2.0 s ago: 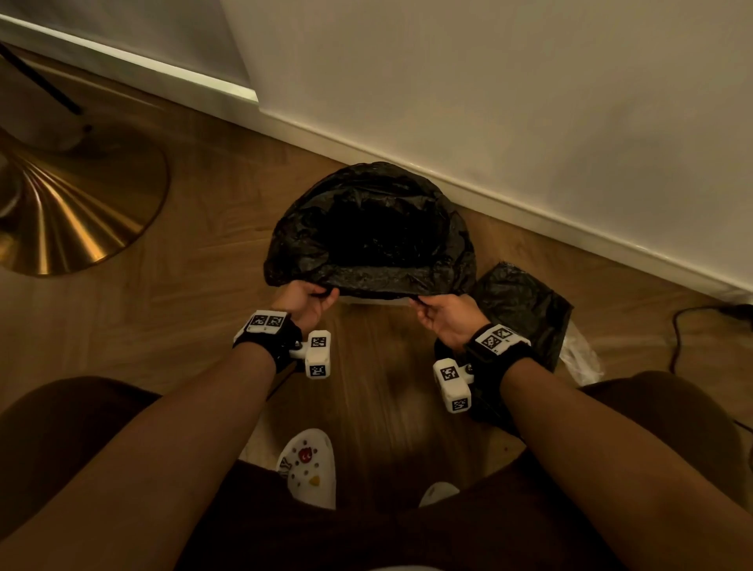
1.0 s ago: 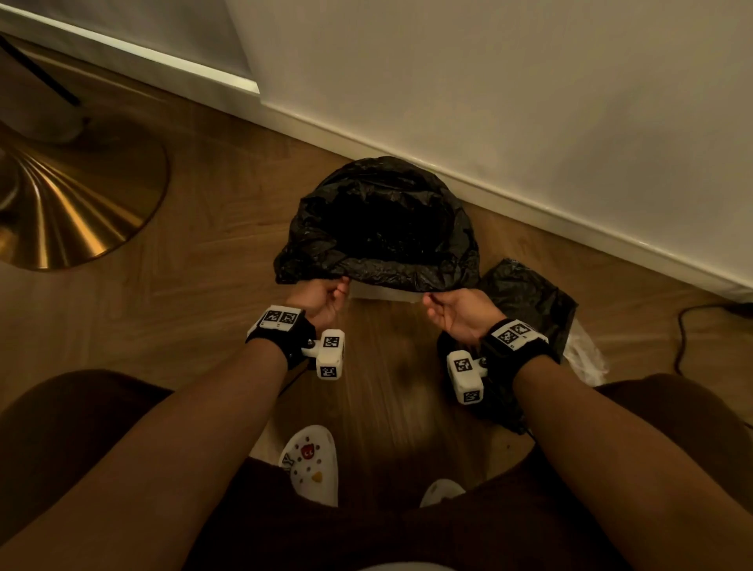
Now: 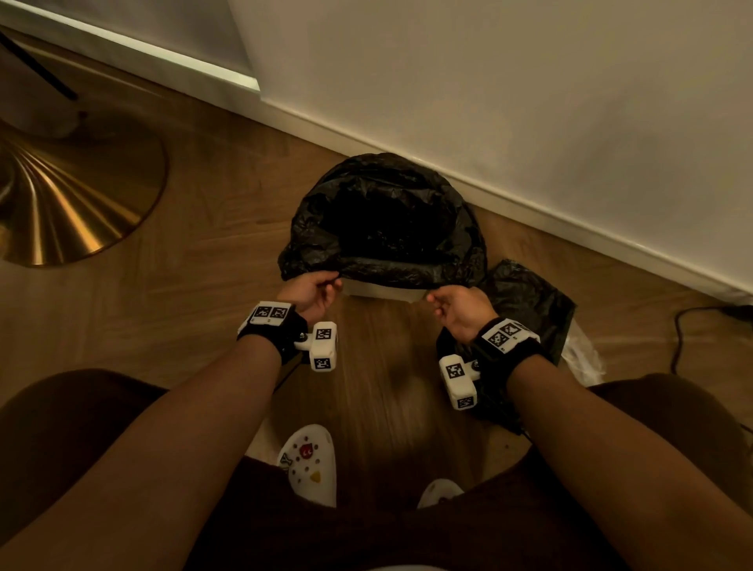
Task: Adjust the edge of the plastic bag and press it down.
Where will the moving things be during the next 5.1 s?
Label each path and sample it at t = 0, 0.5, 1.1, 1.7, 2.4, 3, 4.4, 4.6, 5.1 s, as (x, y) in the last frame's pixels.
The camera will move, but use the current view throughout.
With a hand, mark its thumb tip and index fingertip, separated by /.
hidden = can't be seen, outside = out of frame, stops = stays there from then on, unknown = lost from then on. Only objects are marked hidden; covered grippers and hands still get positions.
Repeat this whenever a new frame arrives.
black plastic bin liner: (384, 223) (387, 215) (389, 213) (386, 211) (384, 222) (380, 229) (386, 244) (386, 243) (380, 247)
left hand: (335, 275)/(335, 273) (321, 258)/(323, 265) (340, 238)/(331, 246) (324, 257)/(320, 258) (333, 246)/(316, 242) (312, 233)/(317, 242) (352, 237)/(338, 239) (336, 239)/(332, 238) (336, 266)/(345, 251)
right hand: (434, 297)/(433, 295) (436, 275)/(429, 292) (435, 255)/(419, 282) (428, 260)/(427, 263) (433, 283)/(438, 279) (443, 220)/(439, 264) (455, 244)/(448, 252) (434, 214)/(434, 233) (392, 265)/(408, 228)

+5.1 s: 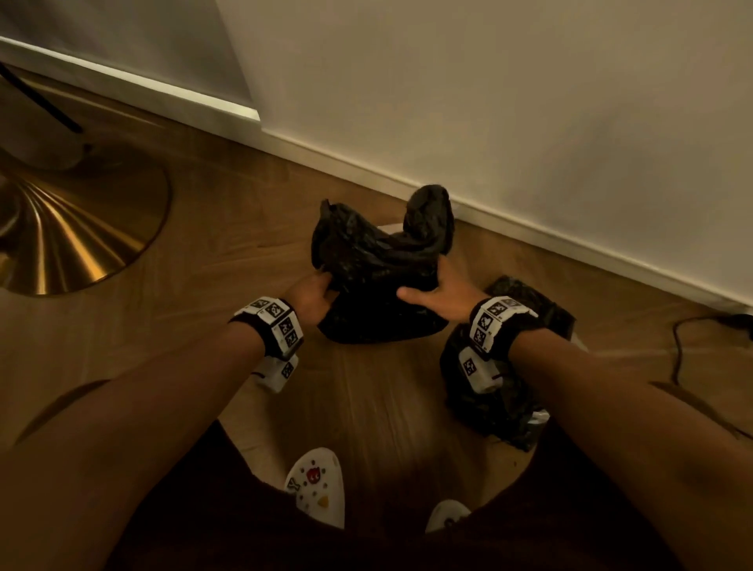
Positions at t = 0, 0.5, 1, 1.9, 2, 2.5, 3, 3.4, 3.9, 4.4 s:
black plastic bin liner: (382, 271) (382, 302) (382, 300) (383, 305) (383, 305) (386, 306) (380, 304) (386, 314) (384, 323) (378, 322)
small white plastic bin: (384, 283) (383, 294) stops
left hand: (340, 290)/(348, 275) (375, 287)/(356, 282) (396, 269)/(360, 285) (388, 299)/(365, 281) (396, 319)/(370, 279) (359, 299)/(351, 307) (391, 323)/(369, 277) (393, 305)/(384, 296) (384, 291)/(380, 303) (362, 327)/(350, 267)
right hand: (396, 289)/(409, 251) (409, 294)/(414, 282) (396, 302)/(421, 285) (401, 296)/(425, 306) (405, 291)/(423, 303) (403, 332)/(413, 303) (409, 299)/(411, 301) (402, 304)/(402, 305) (394, 343)/(393, 281) (399, 302)/(399, 299)

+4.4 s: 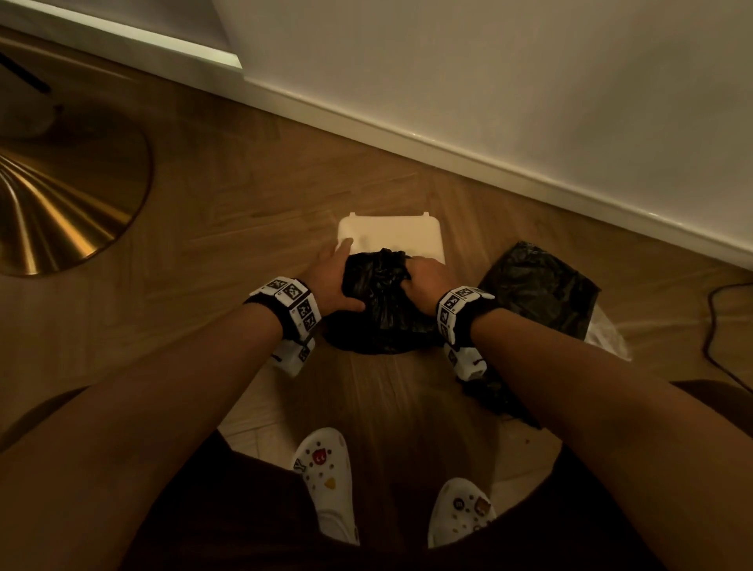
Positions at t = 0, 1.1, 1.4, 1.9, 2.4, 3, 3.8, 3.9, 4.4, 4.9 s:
black plastic bin liner: (381, 300) (397, 321) (402, 322) (406, 324) (401, 325) (397, 326) (390, 329) (389, 328) (394, 324) (397, 307)
left hand: (364, 306)/(349, 240) (382, 304)/(378, 297) (390, 299)/(378, 304) (389, 299)/(378, 298) (380, 307)/(392, 293) (383, 297)/(373, 303) (332, 315)/(347, 303) (337, 312)/(347, 306) (345, 339)/(354, 299) (352, 293)/(358, 276)
right hand: (405, 277)/(404, 273) (394, 293)/(395, 269) (434, 317)/(414, 287) (435, 291)/(422, 292) (415, 316)/(404, 286) (408, 289)/(415, 265) (424, 311)/(405, 298) (424, 311)/(407, 293) (413, 315)/(424, 300) (441, 287)/(429, 254)

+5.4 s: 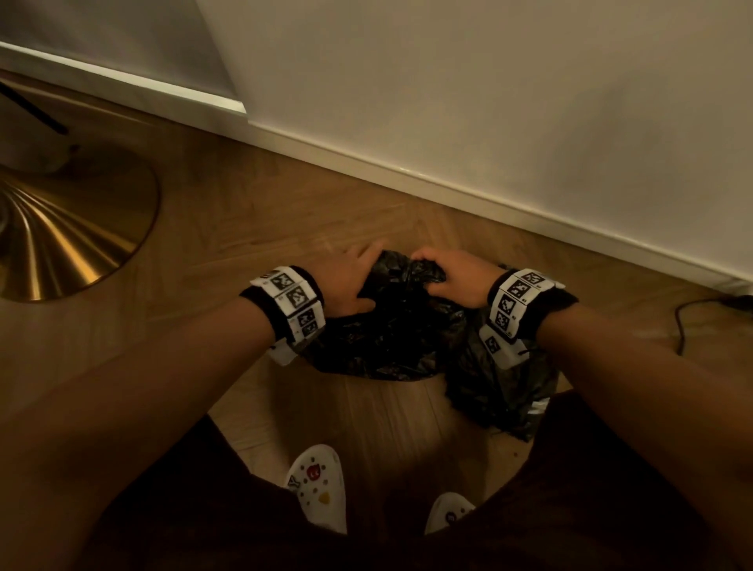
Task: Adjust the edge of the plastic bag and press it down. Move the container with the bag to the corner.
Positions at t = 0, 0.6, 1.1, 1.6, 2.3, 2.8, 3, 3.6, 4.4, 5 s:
black plastic bin liner: (386, 320) (397, 328) (394, 335) (390, 334) (378, 364) (381, 324) (381, 310) (382, 314) (385, 317) (388, 340)
small white plastic bin: (384, 314) (393, 321) (391, 329) (389, 330) (378, 359) (381, 324) (381, 312) (382, 317) (385, 319) (388, 339)
left hand: (376, 304)/(385, 242) (398, 292)/(407, 256) (399, 301)/(426, 270) (379, 294)/(393, 283) (376, 337)/(381, 303) (352, 312)/(363, 280) (357, 305)/(355, 259) (364, 307)/(352, 269) (366, 307)/(353, 271) (367, 313)/(372, 275)
right hand: (425, 287)/(408, 263) (437, 277)/(424, 264) (422, 271)/(430, 279) (438, 282)/(437, 264) (426, 318)/(433, 334) (428, 337)/(420, 329) (437, 268)/(422, 280) (438, 254)/(429, 273) (424, 215)/(409, 239) (369, 319)/(371, 346)

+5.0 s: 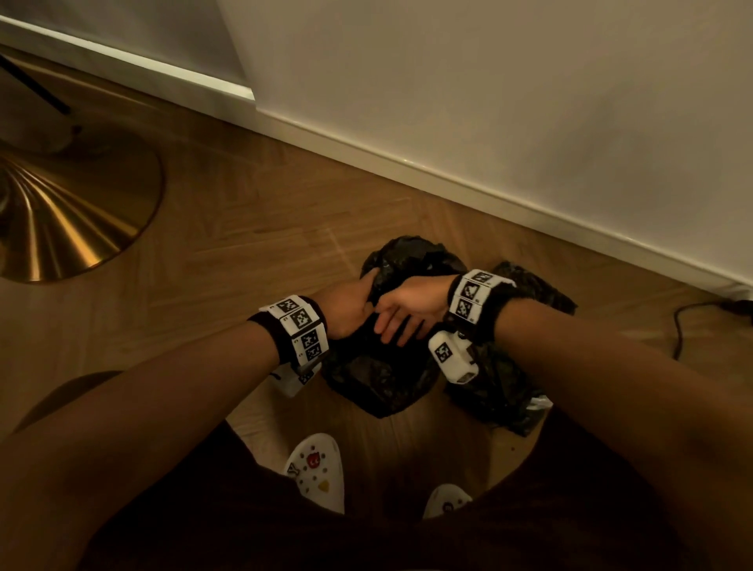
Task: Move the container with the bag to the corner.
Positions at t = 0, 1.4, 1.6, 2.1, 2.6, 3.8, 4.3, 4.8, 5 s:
black plastic bin liner: (393, 331) (404, 331) (401, 329) (393, 339) (390, 336) (395, 348) (391, 355) (397, 346) (393, 340)
small white plastic bin: (393, 330) (404, 328) (402, 328) (393, 334) (390, 333) (393, 345) (391, 351) (395, 342) (393, 336)
left hand: (374, 303)/(379, 266) (394, 304)/(413, 262) (391, 300)/(409, 260) (383, 307)/(400, 280) (380, 295)/(406, 259) (390, 315)/(401, 298) (389, 323)/(400, 299) (388, 312)/(394, 278) (388, 303)/(387, 260)
right hand: (375, 309)/(376, 335) (400, 309)/(400, 304) (399, 297)/(394, 293) (391, 320)/(387, 332) (426, 296)/(412, 270) (430, 279)/(437, 299) (440, 298)/(444, 317) (442, 315)/(441, 293) (452, 328)/(436, 296)

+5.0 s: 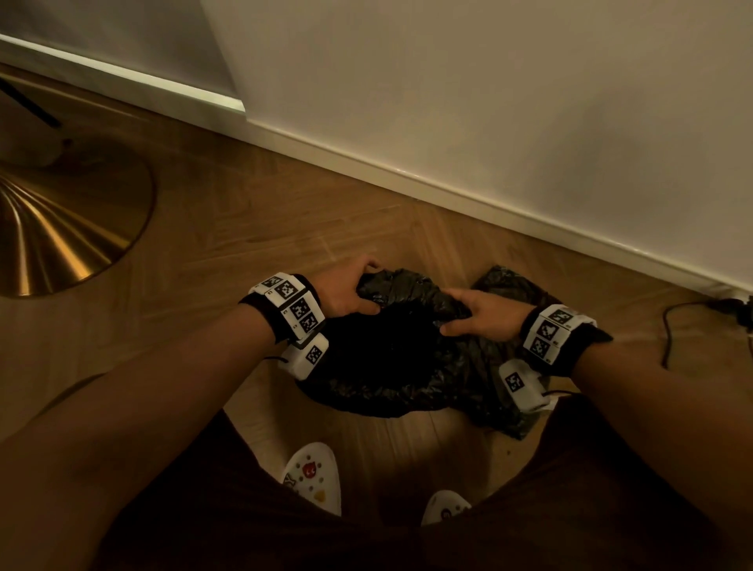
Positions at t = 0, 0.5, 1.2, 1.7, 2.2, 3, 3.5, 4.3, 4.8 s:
black plastic bin liner: (386, 345) (379, 305) (381, 301) (395, 225) (393, 159) (164, 42) (162, 66) (149, 83) (150, 101)
small white plastic bin: (386, 341) (379, 307) (381, 305) (395, 251) (391, 205) (168, 98) (165, 102) (151, 100) (152, 111)
left hand: (380, 309)/(379, 266) (335, 271)/(316, 243) (308, 296)/(304, 307) (306, 213)/(304, 225) (274, 122)/(284, 135) outside (64, 40)/(84, 43) (76, 88)/(90, 92) (87, 110)/(92, 105)
right hand: (444, 332)/(428, 301) (436, 285)/(428, 280) (444, 301)/(457, 311) (470, 212)/(480, 218) (485, 126)/(486, 131) (257, 9)/(257, 21) (228, 67)/(235, 65) (201, 87)/(199, 83) (194, 114)/(194, 109)

